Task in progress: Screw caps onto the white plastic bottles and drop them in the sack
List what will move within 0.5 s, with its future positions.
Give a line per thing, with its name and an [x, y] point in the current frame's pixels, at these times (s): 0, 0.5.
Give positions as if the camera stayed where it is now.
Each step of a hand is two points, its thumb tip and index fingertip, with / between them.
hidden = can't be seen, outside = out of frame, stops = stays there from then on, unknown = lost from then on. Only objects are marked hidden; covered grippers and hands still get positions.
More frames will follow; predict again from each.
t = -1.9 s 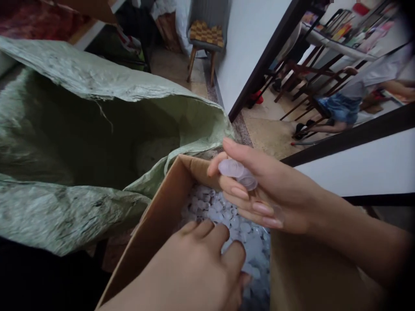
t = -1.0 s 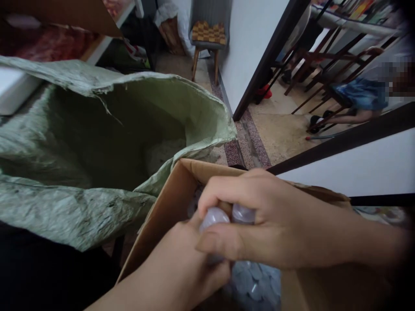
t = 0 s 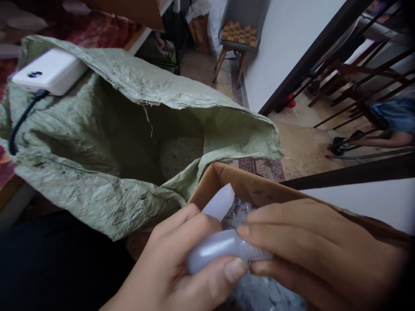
white plastic bottle: [211, 251] [207, 274]
white plastic bottle: [218, 205] [211, 216]
translucent bottle cap: [252, 250] [250, 269]
handful of translucent caps: [308, 260] [328, 297]
left hand: [243, 264]/[226, 261] [233, 276]/[209, 280]
right hand: [261, 258]/[249, 250] [260, 280]/[244, 235]

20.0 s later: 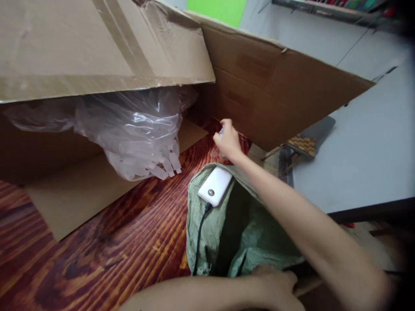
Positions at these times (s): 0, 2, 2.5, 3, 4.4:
right hand: [212, 133]/[216, 124] outside outside unknown

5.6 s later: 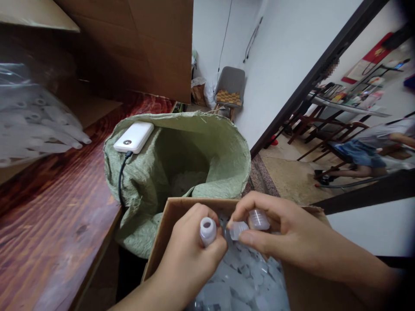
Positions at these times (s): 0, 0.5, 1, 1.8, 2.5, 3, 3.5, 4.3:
white plastic bottle: [207, 232] [220, 247] [222, 246] [224, 250] [239, 293] [219, 164] hidden hidden
translucent bottle cap: [238, 231] [232, 242] [237, 242] [238, 246] [254, 282] [223, 176] hidden hidden
handful of translucent caps: [259, 220] [253, 238] [263, 235] hidden hidden [275, 229] [256, 243] [239, 240]
white plastic bottle: hidden hidden hidden hidden [215, 232] [214, 232] [227, 255] [219, 236]
left hand: [218, 232]/[215, 236] [223, 253]/[223, 244] [221, 250]/[218, 247] [220, 253]/[219, 253] [237, 308]/[235, 279] [212, 300]/[223, 272] [244, 267]/[240, 258] [215, 205]/[213, 234]
right hand: [235, 234]/[235, 226] [229, 251]/[221, 242] [229, 265]/[226, 235] [245, 290]/[235, 235] [256, 297]/[272, 293] [250, 200]/[244, 209] [252, 248]/[252, 252] [244, 250]/[230, 242]

